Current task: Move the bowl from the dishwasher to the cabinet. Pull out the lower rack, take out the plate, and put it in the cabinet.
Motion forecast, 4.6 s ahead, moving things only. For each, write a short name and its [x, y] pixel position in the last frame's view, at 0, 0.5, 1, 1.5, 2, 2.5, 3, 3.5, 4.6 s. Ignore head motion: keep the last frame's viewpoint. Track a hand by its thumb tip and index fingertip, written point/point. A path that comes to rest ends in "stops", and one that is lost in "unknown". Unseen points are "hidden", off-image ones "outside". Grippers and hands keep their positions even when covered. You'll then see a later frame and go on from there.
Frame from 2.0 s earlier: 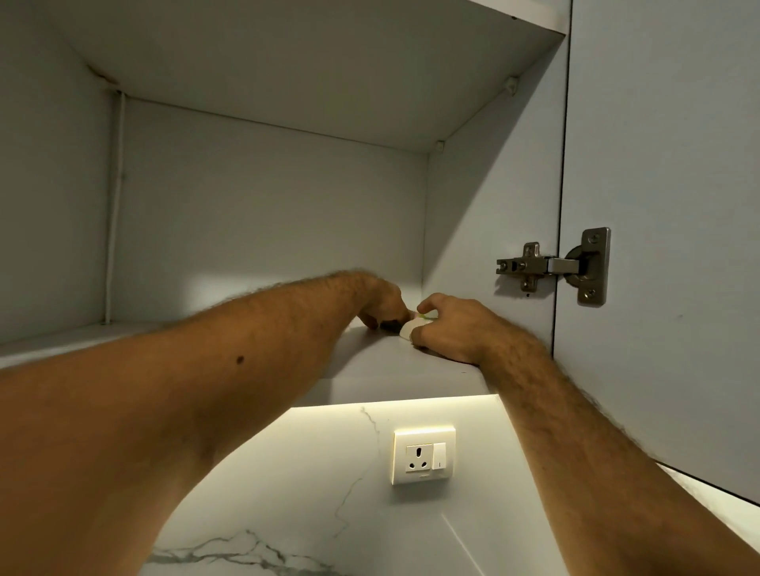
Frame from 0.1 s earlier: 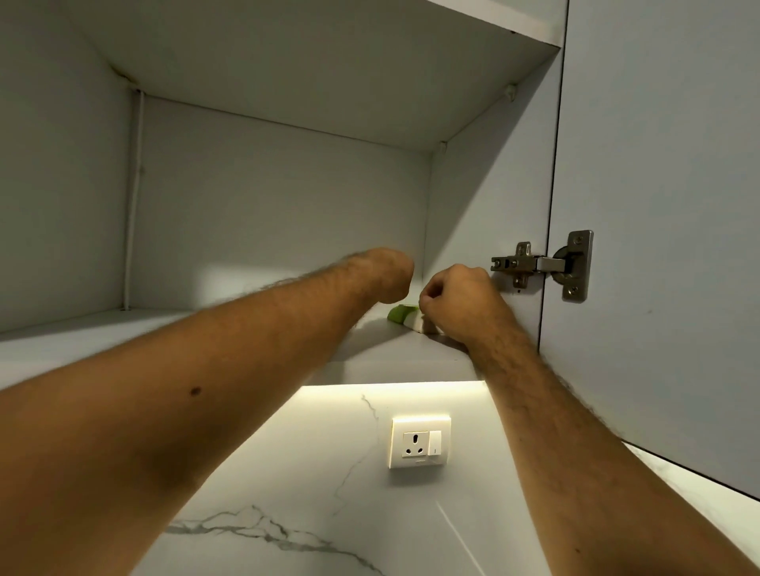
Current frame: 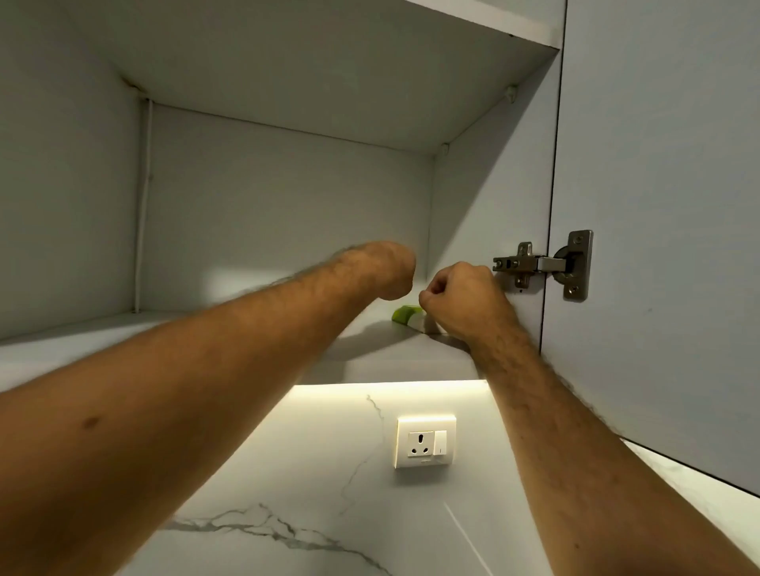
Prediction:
left hand: [399, 279]/[396, 276] [404, 301]/[395, 300] [476, 456]/[477, 443] unknown
right hand: [425, 292]/[428, 296] [421, 291]/[442, 316] [529, 445]/[564, 509] unknown

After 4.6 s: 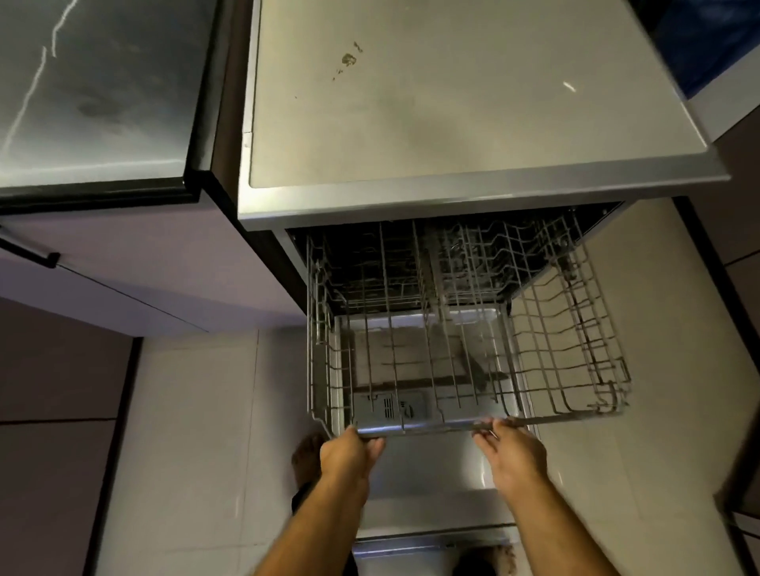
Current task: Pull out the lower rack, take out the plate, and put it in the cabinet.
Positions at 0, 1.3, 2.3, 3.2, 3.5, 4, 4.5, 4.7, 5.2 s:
empty wire dishwasher rack: [451, 327] [438, 242] [413, 236] stops
wire dishwasher rack with cutlery basket: [410, 285] [410, 285] [415, 275] [419, 292] [421, 303] [426, 333] [431, 365] [432, 377] [433, 402]
left hand: [364, 435]/[372, 434] [342, 245]/[341, 250] [374, 305]/[381, 305] [395, 353]/[394, 340] [396, 368]/[397, 361] [397, 410]/[398, 406] [401, 450]/[402, 454] [404, 467]/[405, 469] [406, 501]/[408, 505]
right hand: [493, 427]/[490, 418] [458, 252]/[462, 246] [424, 306]/[419, 274] [420, 337]/[418, 334] [422, 361]/[420, 356] [426, 416]/[439, 396] [444, 480]/[448, 471] [451, 493]/[452, 483] [464, 516]/[455, 508]

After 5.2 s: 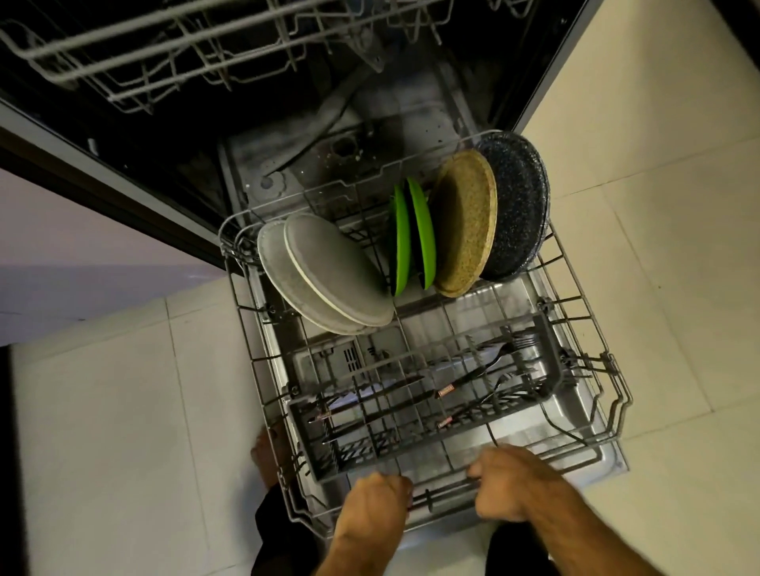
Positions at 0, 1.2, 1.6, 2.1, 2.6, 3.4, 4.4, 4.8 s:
green plate: [400, 240] [400, 240] [400, 218] [397, 209] [301, 240] hidden hidden hidden
green plate: [422, 233] [422, 233] [418, 210] [433, 202] [534, 173] hidden hidden hidden
left hand: [397, 499]/[404, 500] [439, 387]/[445, 386] [407, 251]/[393, 237] [414, 238]/[405, 245] [340, 181]/[341, 240] unknown
right hand: [491, 504]/[475, 486] [452, 407]/[451, 398] [417, 253]/[438, 201] [435, 238]/[446, 235] [602, 308]/[631, 143] unknown

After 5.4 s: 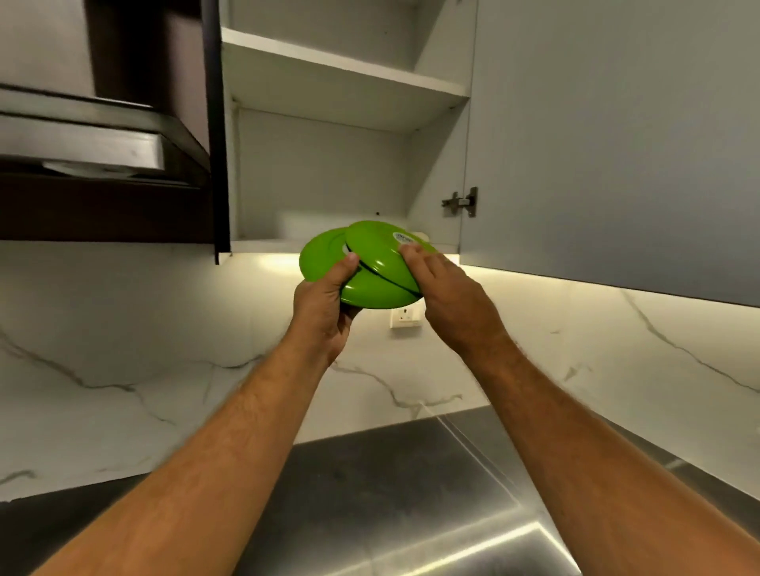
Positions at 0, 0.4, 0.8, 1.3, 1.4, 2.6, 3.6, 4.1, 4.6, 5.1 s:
green plate: [350, 268] [305, 211] [291, 211] [299, 200] [303, 203] [290, 230] [300, 233] stops
green plate: [389, 254] [329, 206] [310, 206] [315, 195] [318, 198] [318, 222] [324, 225] [325, 226] [331, 224] [335, 226]
left hand: [359, 259]/[355, 257] [308, 194]/[306, 196] [292, 197]/[288, 198] [294, 185]/[295, 187] [296, 188]/[296, 190] [296, 207]/[278, 220] [305, 232]/[271, 225] [310, 236]/[276, 232] [311, 233]/[284, 228] [310, 234]/[284, 226]
right hand: [437, 286]/[409, 251] [376, 229]/[353, 192] [347, 229]/[325, 194] [336, 214]/[318, 187] [339, 215]/[321, 191] [331, 233]/[322, 223] [326, 230]/[330, 222] [331, 231]/[331, 219] [336, 233]/[340, 222] [339, 232]/[343, 222]

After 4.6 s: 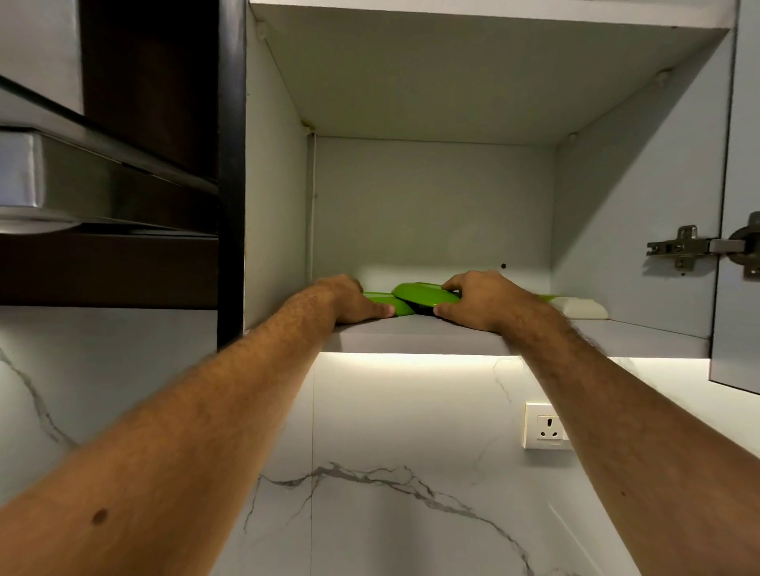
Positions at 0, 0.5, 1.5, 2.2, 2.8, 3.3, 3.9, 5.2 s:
green plate: [382, 304] [386, 304] [342, 304] stops
left hand: [396, 305]/[358, 295] [394, 307]/[359, 291] [400, 285]/[401, 272] [420, 305]/[416, 275] [422, 324]/[445, 269] outside unknown
right hand: [437, 306]/[444, 285] [441, 303]/[450, 285] [471, 285]/[489, 296] [474, 291]/[496, 315] [587, 330]/[575, 311] unknown

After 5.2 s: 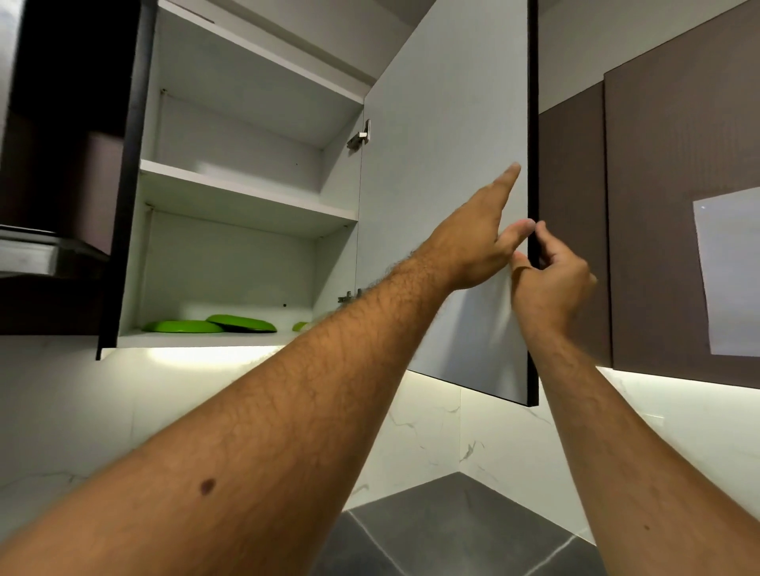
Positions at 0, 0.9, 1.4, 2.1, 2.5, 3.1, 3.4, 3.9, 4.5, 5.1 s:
brown cabinet door with grey inner face: [449, 202] [286, 165] [268, 203] [273, 231] [268, 235] [266, 241] [263, 254] [263, 254] [263, 254] hidden
left hand: [530, 221]/[510, 166] [232, 223]/[236, 194] [182, 282]/[144, 210] [204, 331]/[186, 279] [195, 327]/[175, 279] [184, 325]/[171, 285] [184, 326]/[171, 287] [177, 367]/[179, 333] outside/[262, 539] outside
right hand: [514, 246]/[542, 223] [231, 242]/[254, 217] [190, 307]/[209, 266] [212, 329]/[224, 288] [198, 313]/[215, 273] [188, 325]/[211, 284] [190, 326]/[210, 286] [206, 385]/[234, 348] outside/[316, 535] outside

